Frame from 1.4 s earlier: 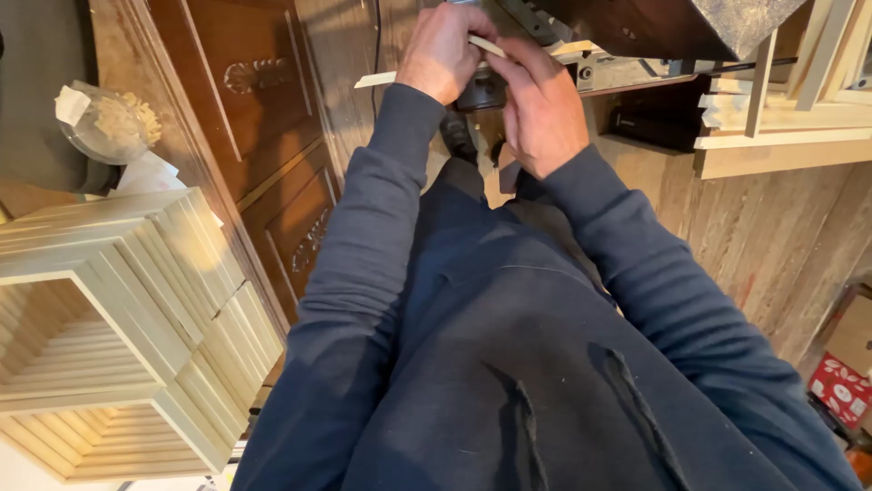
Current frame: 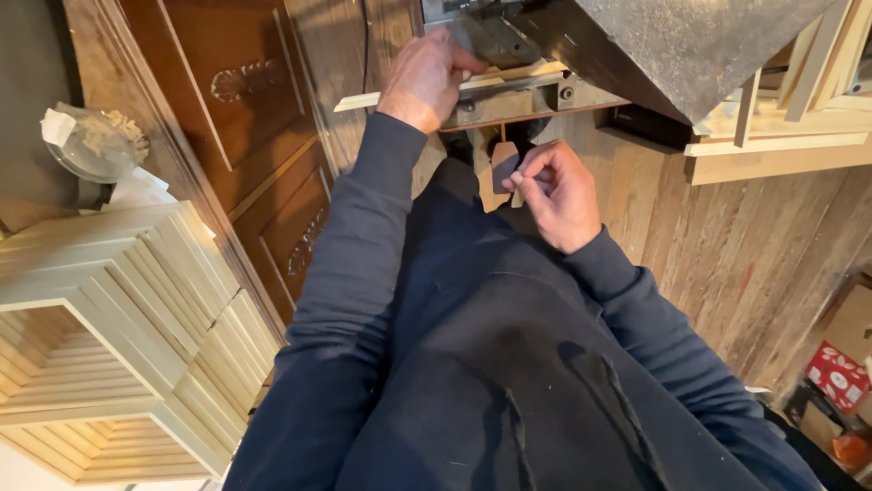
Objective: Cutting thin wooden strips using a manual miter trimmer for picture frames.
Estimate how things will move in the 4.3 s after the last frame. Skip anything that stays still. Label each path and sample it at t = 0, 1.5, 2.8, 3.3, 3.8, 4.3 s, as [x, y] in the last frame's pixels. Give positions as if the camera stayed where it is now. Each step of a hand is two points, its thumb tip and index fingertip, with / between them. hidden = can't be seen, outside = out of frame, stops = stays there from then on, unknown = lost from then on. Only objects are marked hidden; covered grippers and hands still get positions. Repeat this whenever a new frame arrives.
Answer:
thin pale wooden strip: [466, 86] [465, 86] [408, 105] [412, 102] [414, 98] [445, 95]
left hand: [458, 74]/[479, 65] [463, 59]/[468, 54] [347, 117]/[337, 104] [352, 116]/[343, 101] [355, 112]/[345, 100] [395, 64]/[397, 63]
right hand: [519, 177]/[529, 175] [480, 108]/[476, 81] [475, 113]/[472, 105] [473, 109]/[468, 105] [478, 104]/[473, 100] [479, 98]/[472, 90]

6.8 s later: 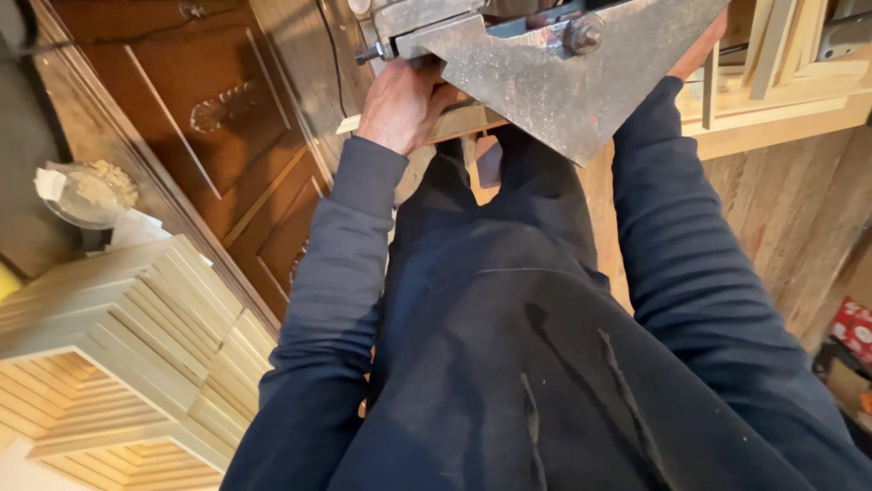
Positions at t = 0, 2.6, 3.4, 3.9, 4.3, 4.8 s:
thin pale wooden strip: [447, 109] [447, 105] [437, 87] [444, 97] [441, 99] [436, 98]
left hand: [454, 88]/[438, 79] [456, 91]/[455, 79] [449, 77]/[438, 68] [413, 96]/[410, 85] [418, 93]/[411, 82] [421, 92]/[414, 81]

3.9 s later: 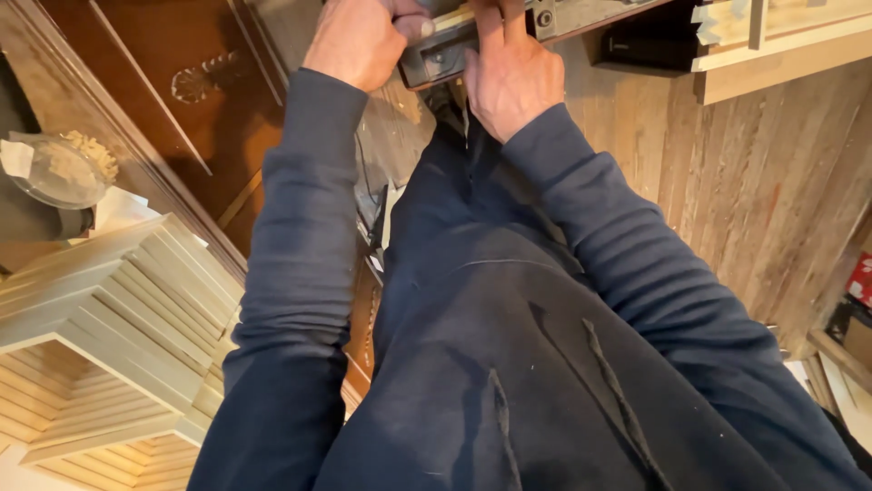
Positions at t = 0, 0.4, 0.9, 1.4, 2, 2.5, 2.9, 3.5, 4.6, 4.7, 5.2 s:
thin pale wooden strip: [456, 20] [453, 24] [447, 24] [444, 24] [445, 30] [441, 11] [454, 23] [469, 29] [479, 22] stops
thin pale wooden strip: hidden hidden hidden hidden hidden hidden [454, 16] [468, 21] [478, 15] stops
left hand: [420, 23]/[416, 11] [426, 20]/[418, 7] [430, 19]/[421, 5] [430, 19]/[424, 8] [430, 20]/[425, 6] [428, 11]/[426, 4] [429, 26]/[426, 21] [434, 35]/[429, 29] [437, 32]/[437, 24] stops
right hand: [467, 55]/[478, 2] [457, 59]/[474, 0] [451, 76]/outside [441, 83]/outside [441, 80]/outside [437, 73]/outside [469, 101]/[482, 21] outside [535, 18]/[536, 8] stops

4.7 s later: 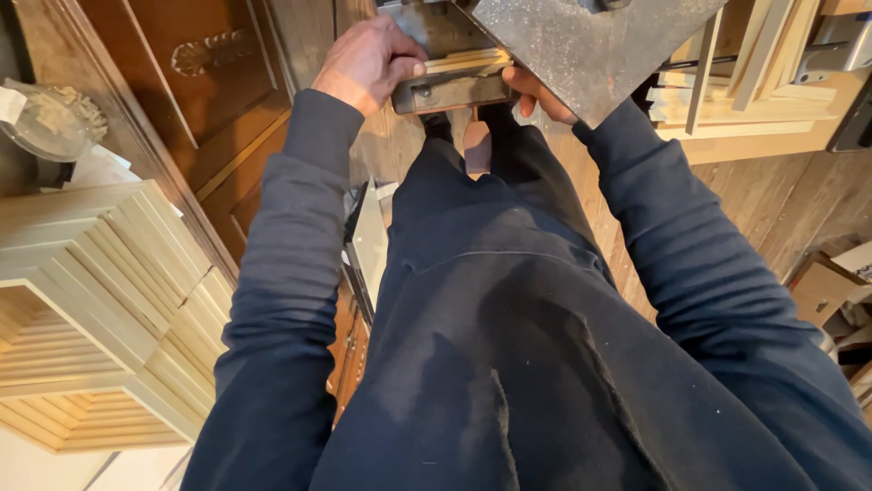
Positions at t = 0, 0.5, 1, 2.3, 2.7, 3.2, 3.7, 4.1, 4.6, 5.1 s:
thin pale wooden strip: [456, 64] [458, 67] [457, 66] [441, 63] [450, 62] [421, 69] stops
thin pale wooden strip: [456, 57] [458, 60] [458, 59] [441, 58] [450, 56] [419, 64] stops
left hand: [419, 65]/[419, 56] [420, 64]/[420, 56] [420, 66]/[419, 56] [414, 65]/[411, 53] [404, 67]/[405, 54] [380, 71]/[381, 60] [378, 70]/[379, 61] [380, 71]/[379, 61] [388, 70]/[385, 64] [391, 71]/[385, 65]
right hand: [506, 70]/[506, 61] [507, 69]/[508, 64] [509, 70]/[509, 67] [445, 91]/[426, 53] [447, 91]/[429, 55] [450, 92]/[430, 56] [452, 97]/[429, 57] [450, 97]/[428, 56] [451, 92]/[430, 53] [448, 88]/[430, 56]

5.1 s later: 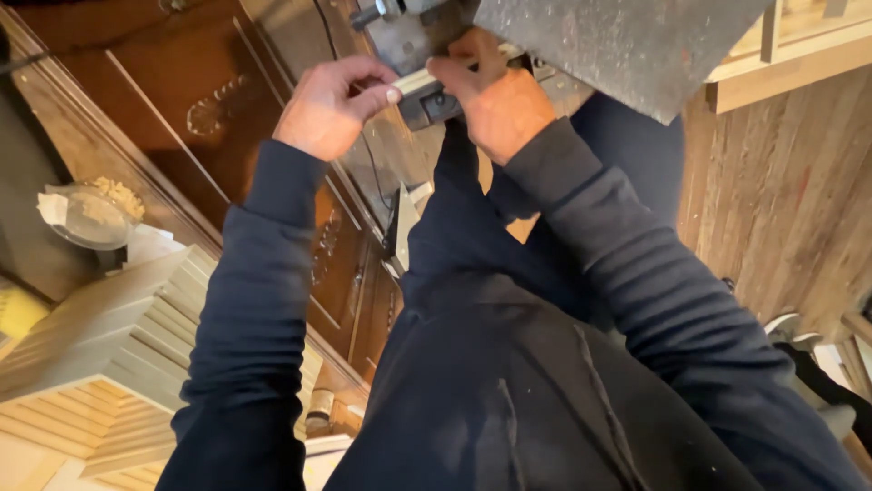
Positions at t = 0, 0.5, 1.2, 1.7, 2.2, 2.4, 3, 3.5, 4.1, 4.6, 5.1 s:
thin pale wooden strip: [425, 80] [419, 77] [422, 77] [422, 80] [421, 80] [422, 80] [423, 83] [424, 82] [426, 73] [383, 114] [481, 237]
thin pale wooden strip: [422, 75] [416, 71] [419, 72] [420, 75] [418, 74] [419, 74] [420, 77] [421, 76] [423, 68] [379, 110] [477, 230]
left hand: [396, 87]/[389, 81] [388, 94]/[373, 89] [389, 95]/[378, 101] [389, 98]/[380, 103] [379, 98]/[379, 103] [380, 98]/[380, 104] [383, 101]/[380, 107] [386, 98]/[383, 106] [389, 88]/[385, 97] [332, 136]/[344, 151] [442, 240]/[447, 257]
right hand: [461, 88]/[434, 59] [463, 90]/[434, 59] [465, 97]/[432, 61] [461, 97]/[434, 64] [459, 95]/[434, 64] [457, 94]/[434, 63] [452, 96]/[437, 66] [452, 98]/[437, 66] [454, 89]/[442, 60] [418, 115]/[394, 100] [528, 230]/[518, 210]

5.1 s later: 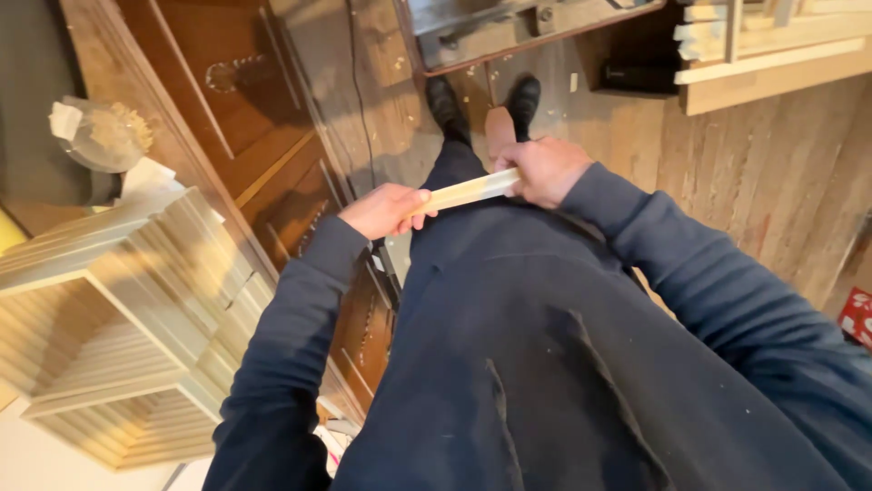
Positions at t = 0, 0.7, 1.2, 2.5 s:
thin pale wooden strip: [463, 196] [587, 187] [675, 129] [679, 124]
thin pale wooden strip: [461, 188] [581, 169] [656, 120] [669, 123]
small short wood piece: hidden [620, 204] [747, 114] [733, 96]
left hand: [426, 195]/[429, 218] [552, 203]/[547, 201] [661, 159]/[665, 156] [676, 158]/[683, 153]
right hand: [509, 190]/[502, 172] [636, 219]/[623, 203] [715, 111]/[701, 111] [708, 92]/[668, 80]

